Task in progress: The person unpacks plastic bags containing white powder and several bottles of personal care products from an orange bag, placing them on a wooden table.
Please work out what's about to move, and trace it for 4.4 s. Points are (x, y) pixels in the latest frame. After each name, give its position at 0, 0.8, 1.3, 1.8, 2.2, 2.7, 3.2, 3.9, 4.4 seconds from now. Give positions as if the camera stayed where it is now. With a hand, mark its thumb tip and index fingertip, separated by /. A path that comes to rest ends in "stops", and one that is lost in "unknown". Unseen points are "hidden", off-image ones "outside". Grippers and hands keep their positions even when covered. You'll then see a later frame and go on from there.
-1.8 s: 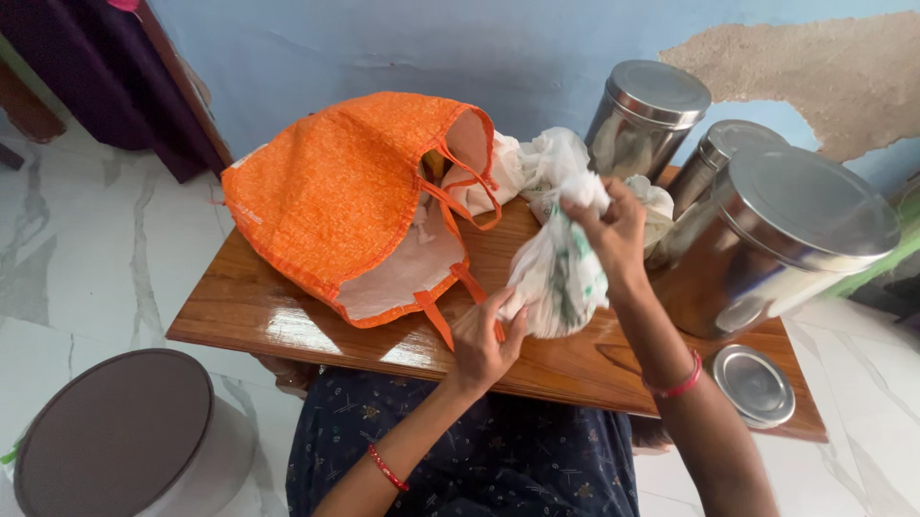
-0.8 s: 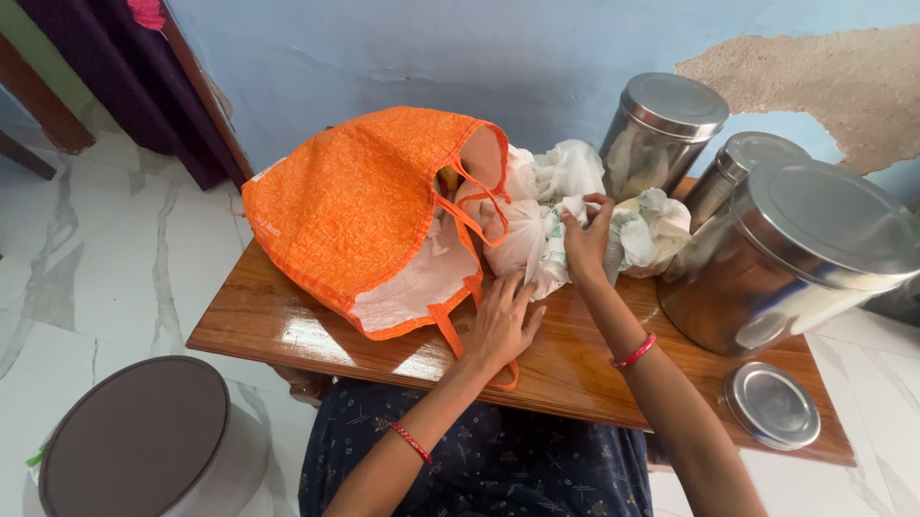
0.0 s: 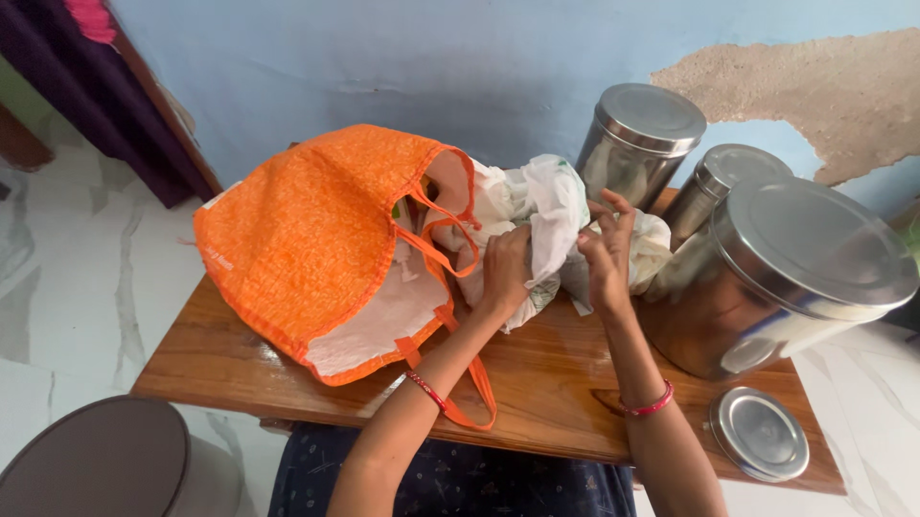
white plastic bag of powder with green print: (525, 266) (510, 281) (512, 281) (514, 284) (512, 286) stops
left hand: (543, 257)/(536, 236) (542, 267)/(533, 235) (525, 232)/(533, 254) (539, 250)/(548, 241) (527, 241)/(538, 246) (550, 253)/(541, 230) (529, 243)/(539, 245) (533, 238)/(528, 245) (513, 240)/(501, 231)
right hand: (582, 242)/(607, 191) (542, 265)/(564, 210) (539, 275)/(548, 216) (573, 237)/(583, 202) (541, 255)/(556, 217) (574, 232)/(582, 205) (542, 249)/(550, 221) (542, 250)/(559, 207) (515, 235)/(503, 216)

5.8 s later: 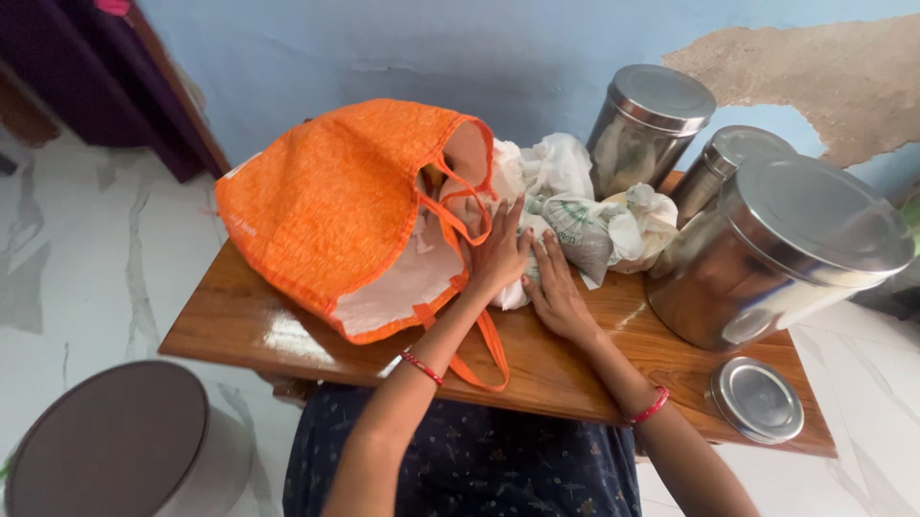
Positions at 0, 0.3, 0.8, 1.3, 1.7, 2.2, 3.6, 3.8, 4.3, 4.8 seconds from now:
orange tote bag: (356, 218) (356, 218) (348, 227) (350, 213) (349, 211) (330, 210) (299, 292) (300, 276) (316, 277) (302, 274)
blue bottle: hidden hidden (314, 216) (314, 216) (321, 209) (341, 237) (521, 69) (463, 74) (411, 108) (394, 113)
left hand: (530, 232)/(520, 200) (492, 313)/(483, 307) (318, 228)/(318, 213) (264, 216)/(293, 203) (270, 230)/(294, 217) (348, 280)/(338, 272) (362, 290)/(337, 265) (396, 219)/(373, 193) (404, 226)/(381, 202) (405, 256)/(381, 234)
right hand: (527, 283)/(536, 241) (537, 278)/(540, 254) (402, 310)/(387, 281) (407, 252)/(413, 221) (320, 224)/(340, 213) (363, 211)/(357, 221) (493, 100)/(517, 82) (446, 103)/(474, 94) (399, 132)/(432, 121) (402, 114)/(421, 94)

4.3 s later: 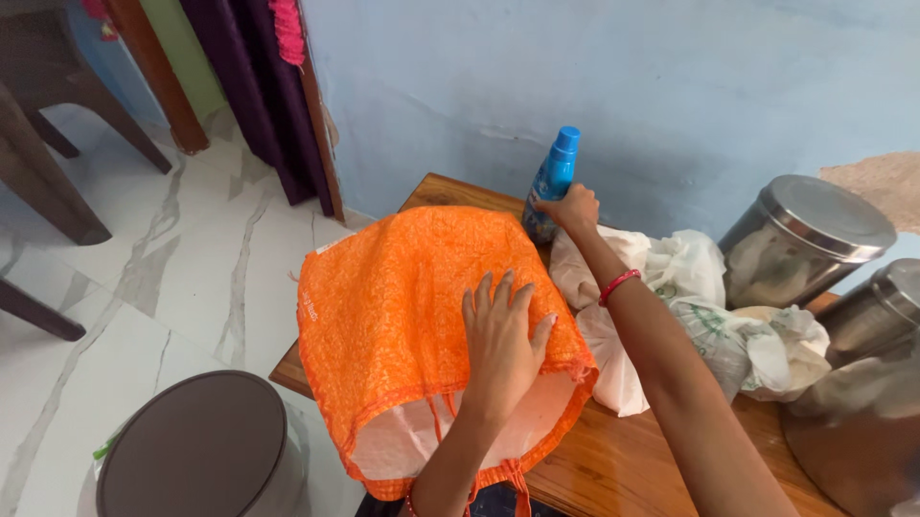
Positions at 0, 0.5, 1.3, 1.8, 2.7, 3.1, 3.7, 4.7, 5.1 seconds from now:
orange tote bag: (438, 345) (432, 345) (430, 356) (445, 372) (437, 350) (441, 336) (439, 319) stops
tall white pump bottle with green label: (529, 273) (529, 273) (529, 273) (529, 273) (601, 225) (534, 137) (509, 163) (514, 171) (514, 171)
left hand: (549, 318)/(527, 286) (555, 357)/(531, 327) (515, 457)/(503, 434) (478, 333)/(480, 272) (497, 271)/(497, 264) (490, 281)/(494, 279) (488, 272)/(477, 265) (490, 272)/(492, 274) (492, 271)/(492, 276)
right hand: (533, 204)/(567, 198) (552, 194)/(573, 176) (552, 357)/(542, 302) (510, 378)/(470, 358) (641, 235)/(654, 191) (530, 123)/(560, 97) (500, 152)/(525, 129) (555, 153)/(570, 133) (558, 146)/(572, 126)

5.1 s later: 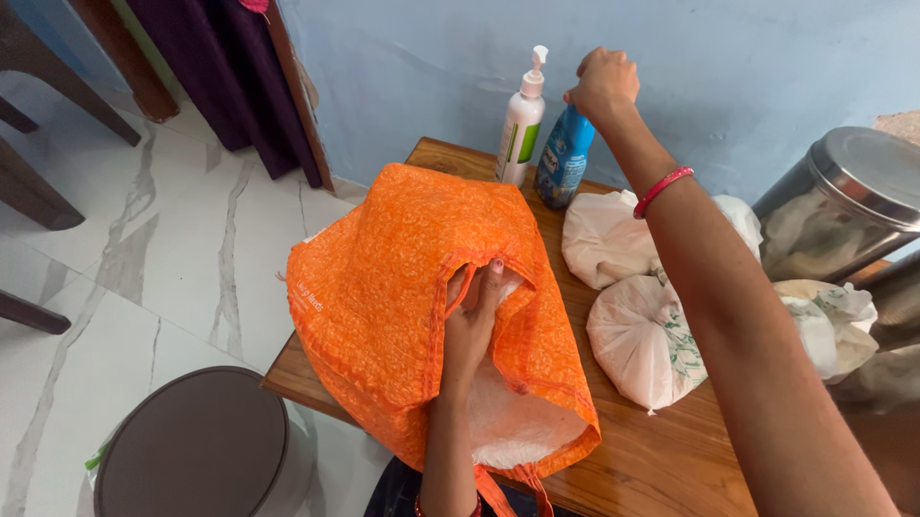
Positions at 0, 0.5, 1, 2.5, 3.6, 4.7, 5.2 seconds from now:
orange tote bag: (438, 319) (431, 343) (454, 380) (432, 396) (417, 332) (430, 401) (434, 426)
white bottle with maroon pump: (322, 390) (322, 390) (322, 390) (690, 464) (460, 126) (468, 149) (468, 149)
left hand: (497, 265)/(496, 267) (422, 292)/(445, 260) (441, 348)/(467, 273) (465, 306)/(447, 315) (460, 302)/(447, 316) (414, 354)/(423, 304) (388, 399)/(443, 346)
right hand: (566, 98)/(583, 73) (529, 294)/(527, 290) (540, 314)/(537, 263) (787, 400)/(750, 355) (453, 90)/(474, 80) (497, 253)/(480, 224) (435, 325)/(445, 290)

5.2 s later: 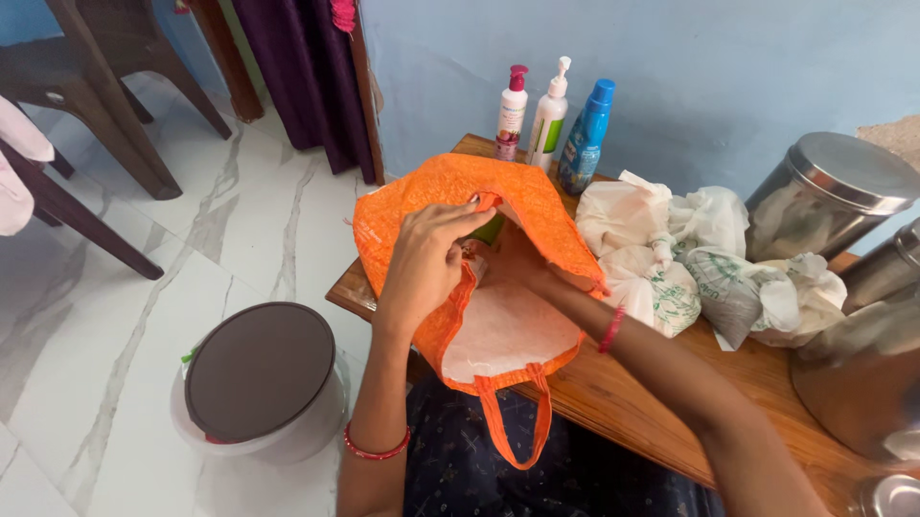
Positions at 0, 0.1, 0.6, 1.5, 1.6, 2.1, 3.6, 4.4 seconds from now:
white pump bottle with wide green label: (483, 237) (483, 235) (494, 234) (572, 332) (649, 280) (603, 153) (583, 160) (583, 160)
brown bottle with gold cap: hidden hidden hidden hidden hidden (513, 232) (513, 232) (550, 280)
left hand: (450, 247)/(489, 210) (453, 248)/(493, 212) (480, 234)/(519, 195) (485, 211)/(512, 172) (480, 210)/(506, 171) (466, 215)/(490, 176) (478, 224)/(508, 192) (483, 232)/(506, 210)
right hand: (476, 254)/(486, 230) (469, 252)/(479, 227) (479, 246)/(490, 212) (592, 358)/(582, 303) (663, 322)/(649, 265) (575, 160)/(619, 139) (499, 293)/(477, 274) (541, 321)/(553, 255)

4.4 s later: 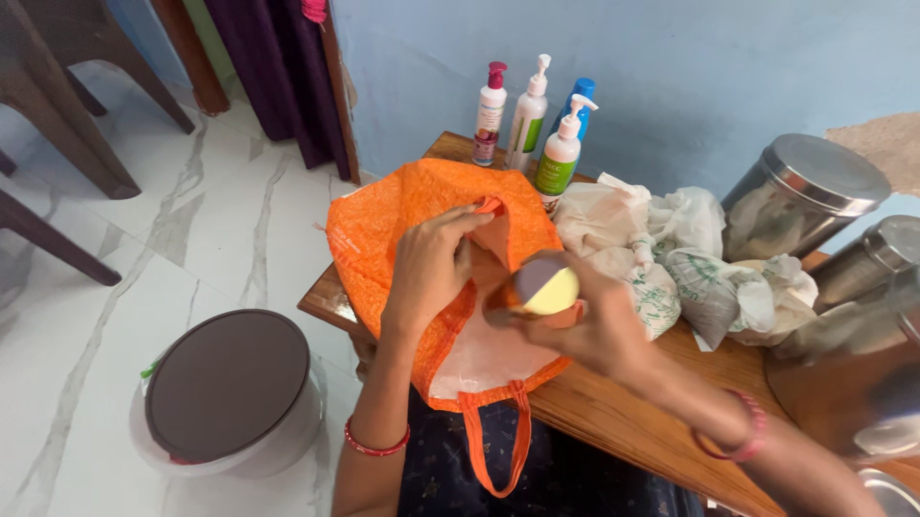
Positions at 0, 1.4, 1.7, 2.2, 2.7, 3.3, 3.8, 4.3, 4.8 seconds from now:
orange tote bag: (446, 273) (441, 249) (445, 253) (449, 247) (447, 265) (446, 266) (447, 258) (442, 246) (442, 243)
brown bottle with gold cap: (532, 290) (492, 126) stops
pale pink bottle with pink cap: (511, 246) (511, 246) (511, 246) (511, 246) (518, 269) (530, 309) (503, 78) (447, 117) (455, 131)
left hand: (461, 239)/(484, 215) (472, 245)/(490, 236) (471, 244)/(489, 229) (461, 228)/(471, 189) (472, 239)/(501, 207) (474, 228)/(487, 199) (484, 237)/(495, 232) (475, 228)/(488, 220) (480, 230)/(487, 216)
right hand: (522, 331)/(534, 262) (478, 123)/(510, 115) (484, 115)/(512, 93) (510, 298)/(500, 286) (483, 244)/(482, 229) (542, 305)/(535, 285) (510, 64)/(518, 29) (439, 102)/(442, 80) (447, 113)/(447, 100)

